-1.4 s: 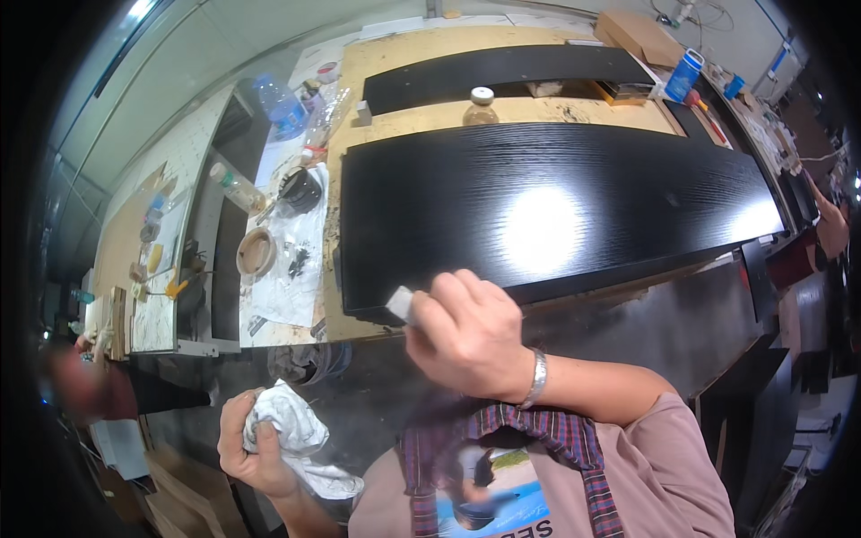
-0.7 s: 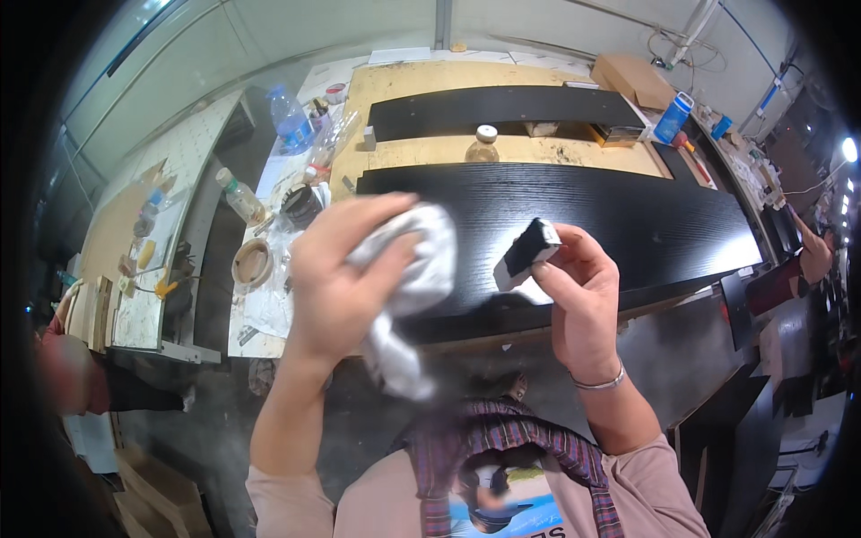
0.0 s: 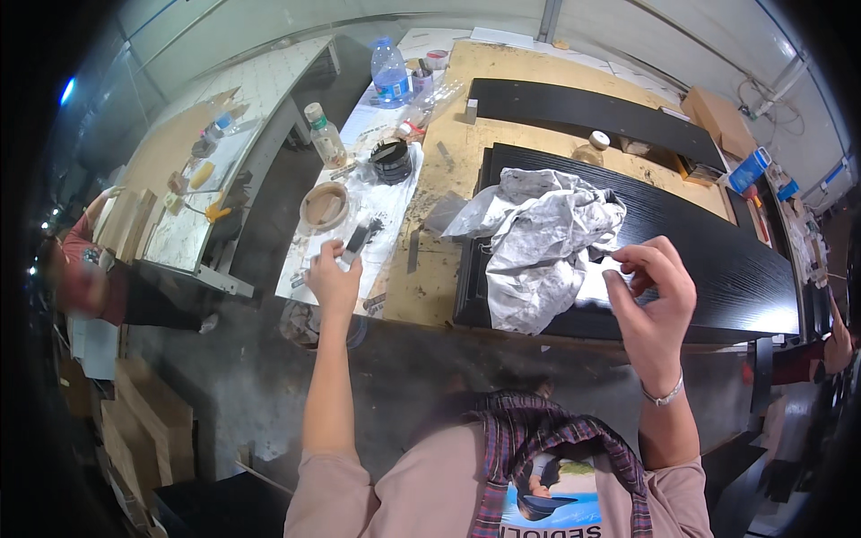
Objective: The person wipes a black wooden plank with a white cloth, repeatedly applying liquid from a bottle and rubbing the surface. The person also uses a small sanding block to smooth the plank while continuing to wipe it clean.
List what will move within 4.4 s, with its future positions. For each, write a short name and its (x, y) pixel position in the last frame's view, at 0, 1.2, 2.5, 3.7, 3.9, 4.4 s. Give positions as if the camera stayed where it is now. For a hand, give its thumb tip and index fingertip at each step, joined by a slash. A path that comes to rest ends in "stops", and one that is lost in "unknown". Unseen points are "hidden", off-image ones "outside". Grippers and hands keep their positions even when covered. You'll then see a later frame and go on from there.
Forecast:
white cloth: (541, 245) (566, 178) (716, 271) (780, 354) (794, 337) (799, 293)
left hand: (356, 262)/(339, 245) (533, 45)/(545, 70) (554, 195)/(564, 177) (531, 182)/(524, 165) (692, 210)/(687, 193) (779, 313)/(799, 286)
right hand: (609, 274)/(617, 260) (648, 264)/(652, 250) (694, 319)/(703, 296) (793, 352)/(794, 343) (807, 343)/(810, 333) (802, 312)/(811, 295)

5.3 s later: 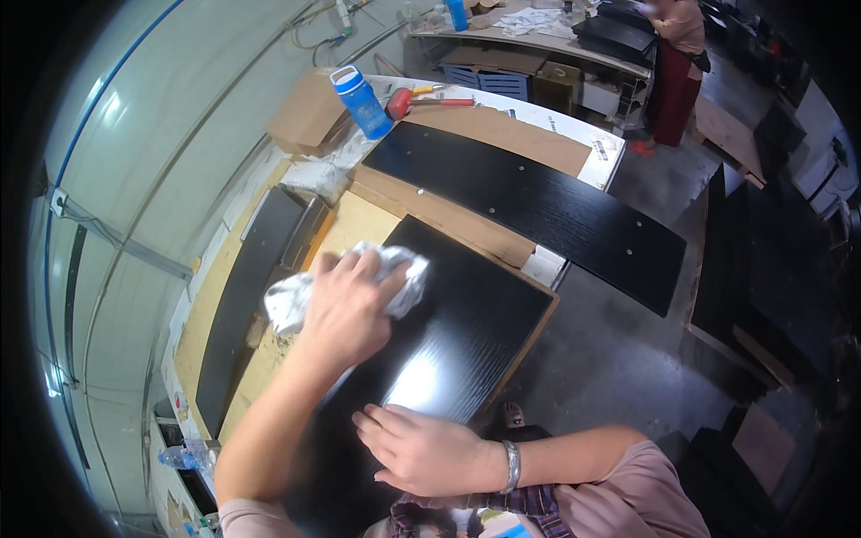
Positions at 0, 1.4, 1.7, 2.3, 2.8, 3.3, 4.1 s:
white cloth: (336, 280) (313, 280) (305, 270) (290, 308) (265, 426) (234, 528) outside
left hand: (375, 305)/(403, 268) (390, 281)/(410, 257) (373, 261)/(392, 242) (364, 291)/(372, 276) (222, 411)/(248, 397) (202, 526)/(209, 516) outside

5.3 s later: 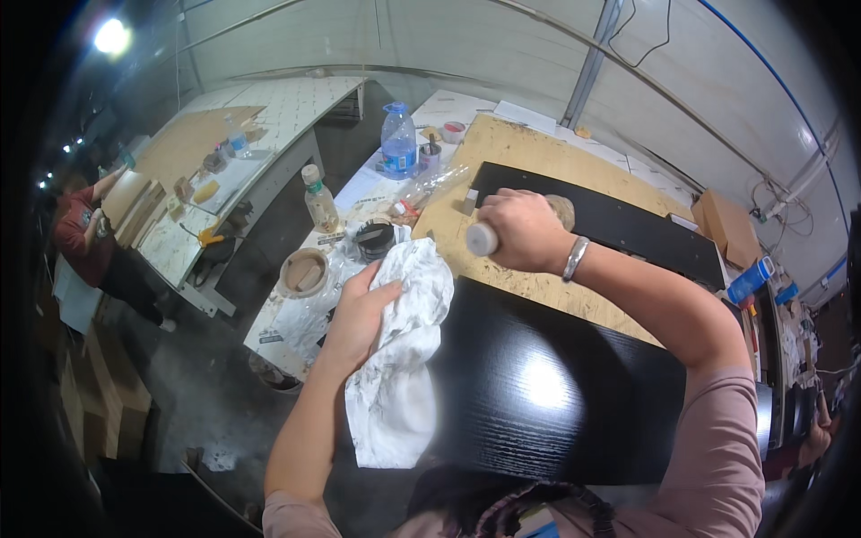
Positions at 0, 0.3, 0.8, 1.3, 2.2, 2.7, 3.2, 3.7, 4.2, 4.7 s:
white cloth: (404, 350) (408, 354) (413, 363) (327, 412) (591, 359) (729, 410) (735, 402) (751, 400) (764, 413) (760, 410)
white-capped bottle of amber liquid: (527, 225) (511, 217) (503, 213) (493, 252) stops
left hand: (401, 282)/(410, 261) (411, 286)/(424, 262) (397, 294)/(408, 264) (254, 368)/(259, 336) (593, 331)/(615, 285) (747, 388)/(757, 386) (743, 389)/(744, 390) (756, 400)/(756, 407) (752, 442)/(755, 451) (748, 447)/(758, 438)
right hand: (493, 246)/(489, 231) (459, 256)/(463, 248) (454, 234)/(453, 226) (477, 237)/(488, 233) (710, 442)/(726, 422) (719, 456)/(730, 434) (720, 459)/(730, 436) (719, 460)/(729, 438) (713, 464)/(719, 444) (715, 463)/(718, 446)

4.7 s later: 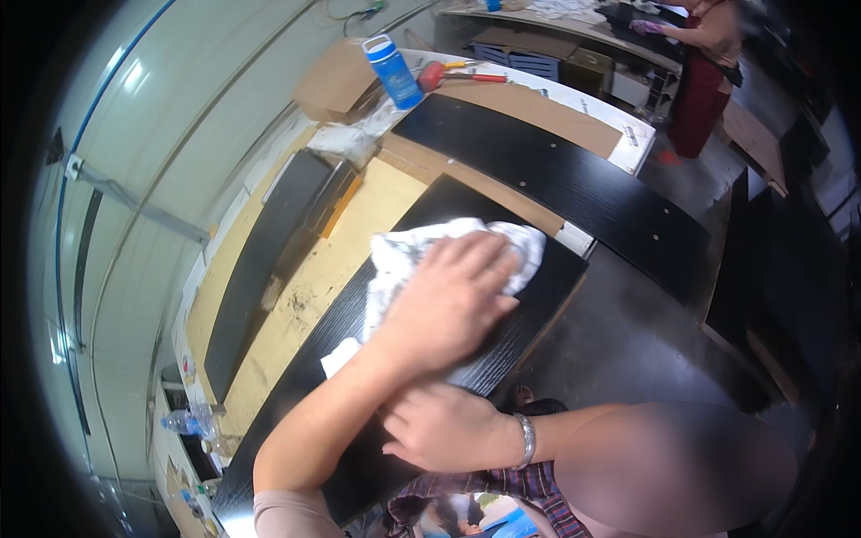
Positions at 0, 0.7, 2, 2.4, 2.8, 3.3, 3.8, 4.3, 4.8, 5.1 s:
white cloth: (424, 262) (396, 253) (338, 313) (257, 512) outside outside (227, 520) outside outside outside
left hand: (500, 303)/(509, 261) (488, 256)/(496, 230) (419, 307)/(396, 273) (271, 482)/(257, 469) outside outside (212, 508)/(208, 502) outside outside (249, 508)/(234, 478)
right hand: (396, 452)/(392, 418) (395, 447)/(390, 402) (423, 414)/(396, 390) (437, 403)/(402, 378) (440, 389)/(408, 369) (313, 518)/(279, 492) (297, 510)/(274, 487) (300, 507)/(273, 486) (343, 523)/(306, 472) (415, 465)/(349, 437)

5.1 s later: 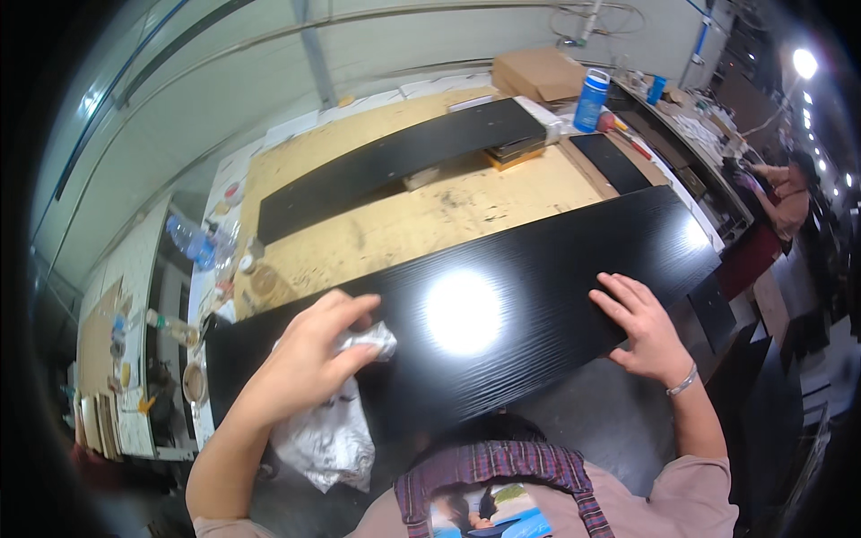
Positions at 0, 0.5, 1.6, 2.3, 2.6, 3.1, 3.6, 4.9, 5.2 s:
white cloth: (330, 420) (405, 360) (491, 475) (525, 449) (526, 466) (622, 435) (707, 355) (749, 247) (739, 232)
large black wooden plank: (484, 323) (567, 292) (596, 326) (571, 297) (578, 340) (686, 303) (742, 251) (649, 229) (666, 228)
left hand: (369, 353)/(372, 300) (454, 284)/(443, 259) (504, 487)/(498, 458) (536, 414)/(533, 385) (528, 427)/(529, 417) (644, 399)/(620, 428) (727, 332)/(712, 344) (755, 242)/(735, 238) (740, 203)/(718, 201)
right hand: (614, 345)/(594, 294) (607, 346)/(594, 315) (608, 356)/(605, 340) (622, 245)/(647, 211) (650, 277)/(672, 269) (728, 323)/(725, 348) (762, 310)/(764, 327) (681, 241)/(677, 248) (687, 249)/(689, 243)

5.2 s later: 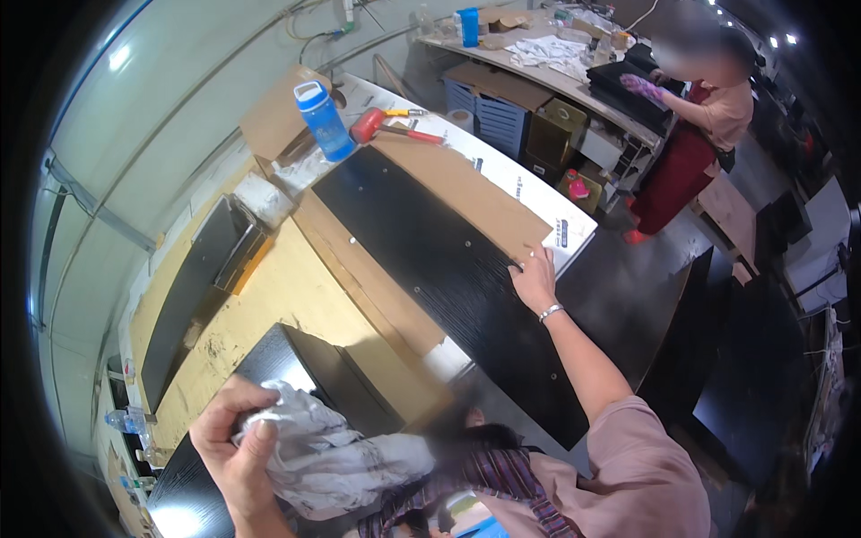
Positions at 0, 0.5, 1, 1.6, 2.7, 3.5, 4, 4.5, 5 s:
white cloth: (330, 455) (440, 281) (478, 263) (541, 309) (521, 334) (491, 457) (507, 417) (567, 428) (485, 440)
large black wooden plank: (444, 269) (491, 308) (507, 315) (510, 315) (496, 312) stops
left hand: (273, 425)/(267, 400) (454, 184)/(450, 189) (513, 280)/(495, 247) (557, 332)/(561, 309) (506, 347)/(502, 324) (456, 484)/(447, 438) (488, 425)/(495, 398) (565, 457)/(586, 446) (506, 490)/(528, 444)
right hand: (510, 269)/(514, 256) (617, 359)/(632, 351) (615, 385)/(600, 375) (613, 368)/(614, 354) (619, 353)/(615, 351) (635, 326)/(639, 322) (589, 397)/(605, 399) (628, 433)/(630, 429) (569, 322)/(568, 311)

